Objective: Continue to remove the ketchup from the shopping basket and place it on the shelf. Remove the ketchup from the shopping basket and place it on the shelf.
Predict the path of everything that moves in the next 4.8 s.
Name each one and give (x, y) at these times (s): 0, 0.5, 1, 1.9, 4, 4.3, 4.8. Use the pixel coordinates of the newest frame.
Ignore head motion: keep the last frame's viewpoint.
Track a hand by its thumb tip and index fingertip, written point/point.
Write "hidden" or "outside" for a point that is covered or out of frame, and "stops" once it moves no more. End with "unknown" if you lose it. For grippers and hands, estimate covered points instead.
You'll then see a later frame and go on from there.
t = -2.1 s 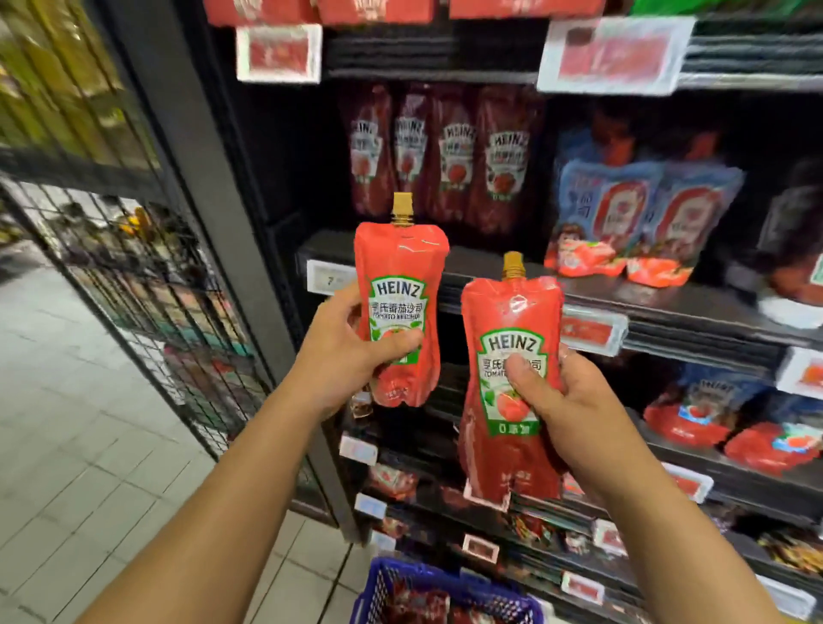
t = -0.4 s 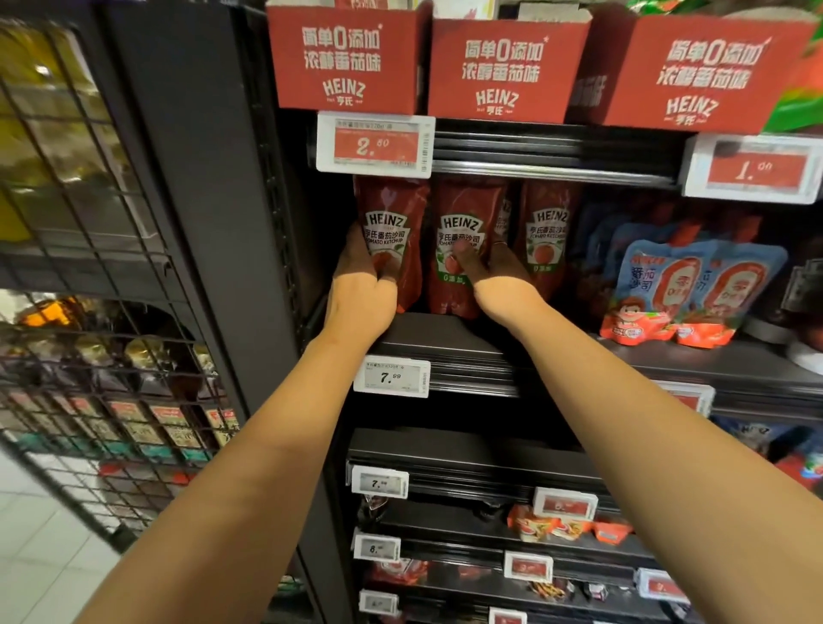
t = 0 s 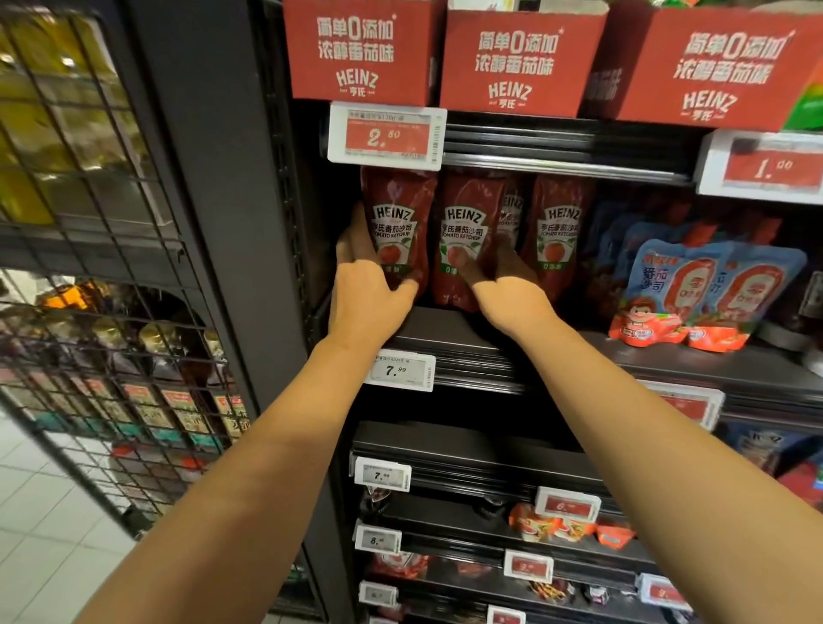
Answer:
red Heinz ketchup pouch: (463, 238) (455, 234) (450, 233) (447, 225) stops
left hand: (411, 277)/(382, 288) (413, 286)/(372, 248) (400, 285)/(387, 212) (415, 353)/(417, 336) outside outside outside
right hand: (454, 254)/(496, 241) (447, 285)/(496, 254) (463, 296)/(462, 232) (599, 372)/(605, 348) outside outside outside

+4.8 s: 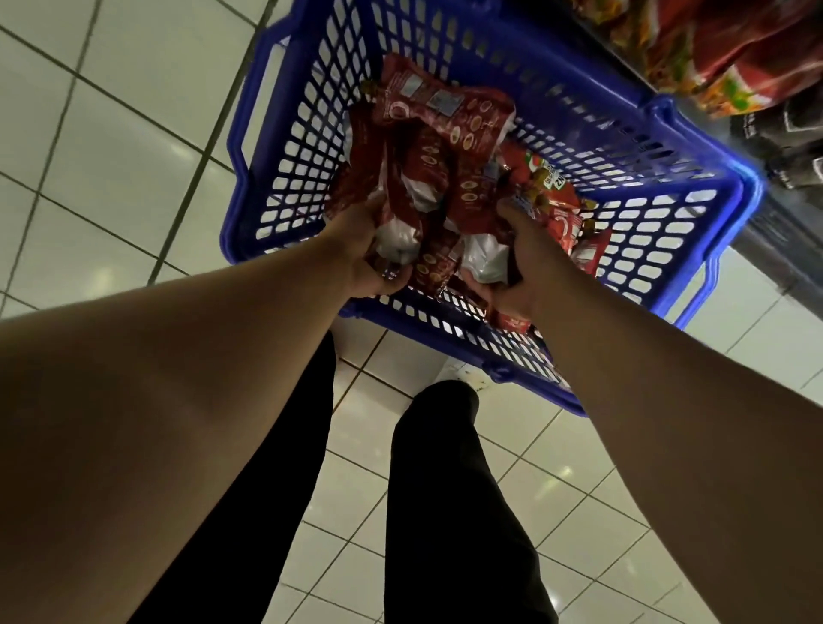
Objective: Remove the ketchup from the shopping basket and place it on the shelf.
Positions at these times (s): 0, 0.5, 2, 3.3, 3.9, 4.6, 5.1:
red Heinz ketchup pouch: (392, 206) (415, 202) hidden hidden hidden hidden hidden
red Heinz ketchup pouch: (486, 232) (489, 272) hidden hidden hidden hidden hidden
left hand: (397, 199)/(404, 224) (413, 200)/(430, 224) unknown
right hand: (491, 204)/(474, 229) (465, 271)/(459, 273) unknown

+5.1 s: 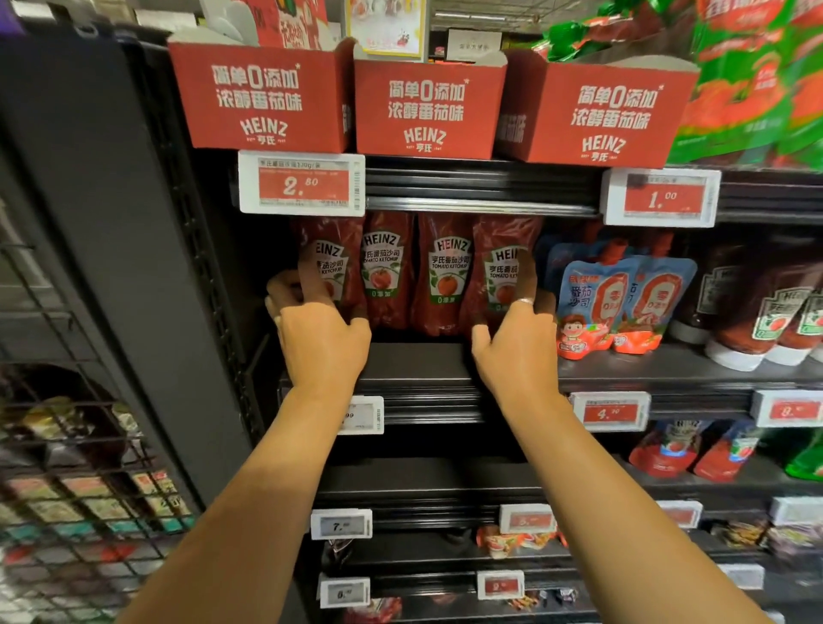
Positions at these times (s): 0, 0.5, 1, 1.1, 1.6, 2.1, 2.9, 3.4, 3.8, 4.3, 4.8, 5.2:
red Heinz ketchup pouch: hidden hidden hidden hidden hidden outside outside outside outside outside outside (467, 534)
red Heinz ketchup pouch: hidden hidden outside outside outside outside outside outside outside outside outside (612, 551)
left hand: (353, 320)/(306, 261) (380, 371)/(379, 356) (458, 586)/(462, 569) outside outside outside outside outside outside outside outside (456, 507)/(458, 493)
right hand: (489, 325)/(516, 306) (508, 391)/(509, 355) (623, 582)/(616, 564) outside outside outside outside outside outside outside outside (585, 522)/(567, 533)

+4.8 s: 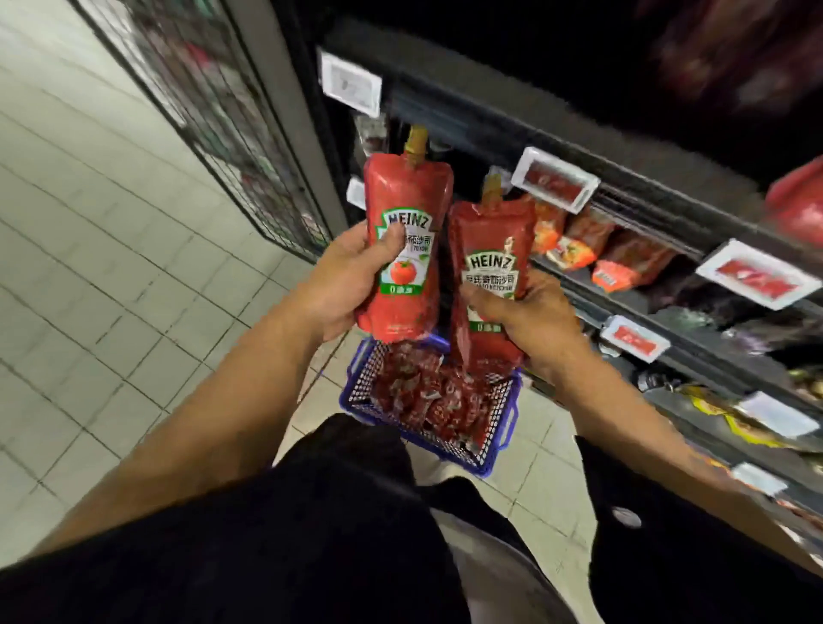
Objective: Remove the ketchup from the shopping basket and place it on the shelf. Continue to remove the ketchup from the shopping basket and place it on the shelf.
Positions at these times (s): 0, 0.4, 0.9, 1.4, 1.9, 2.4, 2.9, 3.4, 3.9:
red Heinz ketchup pouch: (405, 244) outside outside outside outside outside outside outside outside
red Heinz ketchup pouch: (490, 283) outside outside outside outside outside outside outside outside
left hand: (399, 237)/(415, 239) outside outside outside outside outside outside outside outside
right hand: (460, 290)/(465, 279) outside outside outside outside outside outside outside outside

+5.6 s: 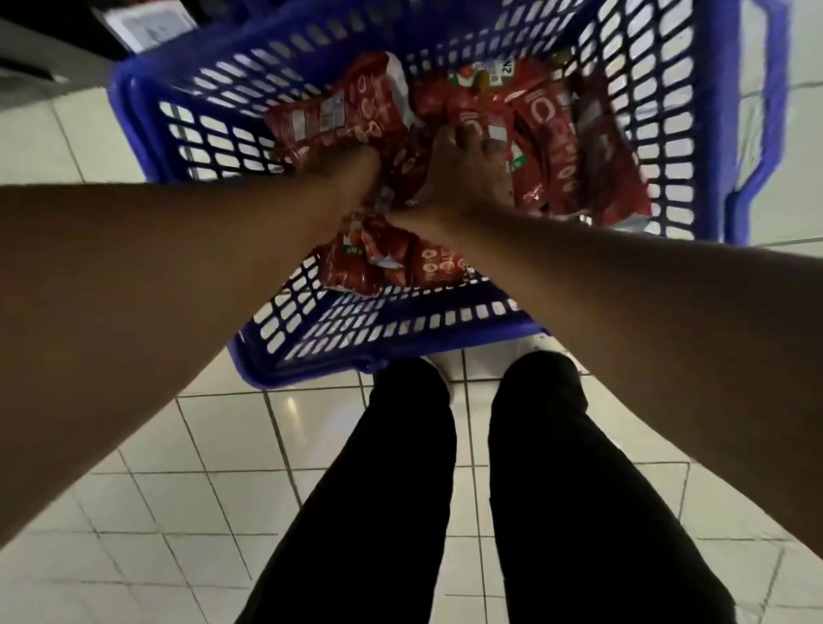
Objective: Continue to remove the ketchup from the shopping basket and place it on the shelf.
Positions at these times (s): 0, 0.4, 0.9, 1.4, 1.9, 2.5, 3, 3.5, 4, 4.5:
red Heinz ketchup pouch: (414, 167) (450, 154) (473, 177) hidden hidden hidden hidden hidden hidden hidden
right hand: (378, 213)/(439, 134) (456, 205)/(488, 122) (507, 210)/(506, 146) outside unknown

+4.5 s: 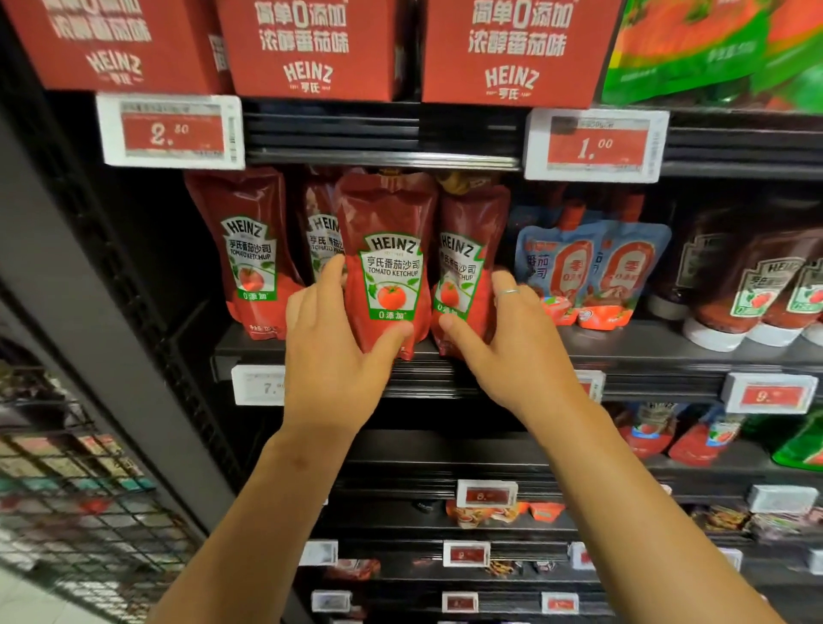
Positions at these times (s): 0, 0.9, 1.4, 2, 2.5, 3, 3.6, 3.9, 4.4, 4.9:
red Heinz ketchup pouch: (464, 268) (446, 274) (446, 274) (446, 274) (446, 274) (446, 274) hidden hidden hidden hidden
Heinz ketchup squeeze bottle: (748, 288) (748, 288) (748, 288) (748, 288) (738, 282) (753, 280) (715, 283) (728, 282) (741, 283) (747, 282)
left hand: (408, 326)/(337, 254) (594, 333)/(549, 265) (584, 280)/(556, 290) (642, 308)/(596, 255) (756, 316)/(709, 281) (791, 302)/(705, 280) (762, 308)/(690, 260) (788, 306)/(692, 265) (772, 304)/(741, 299) (774, 306)/(759, 312)
right hand: (442, 315)/(470, 293) (640, 297)/(684, 262) (607, 288)/(618, 270) (707, 360)/(700, 302) outside outside outside outside outside outside

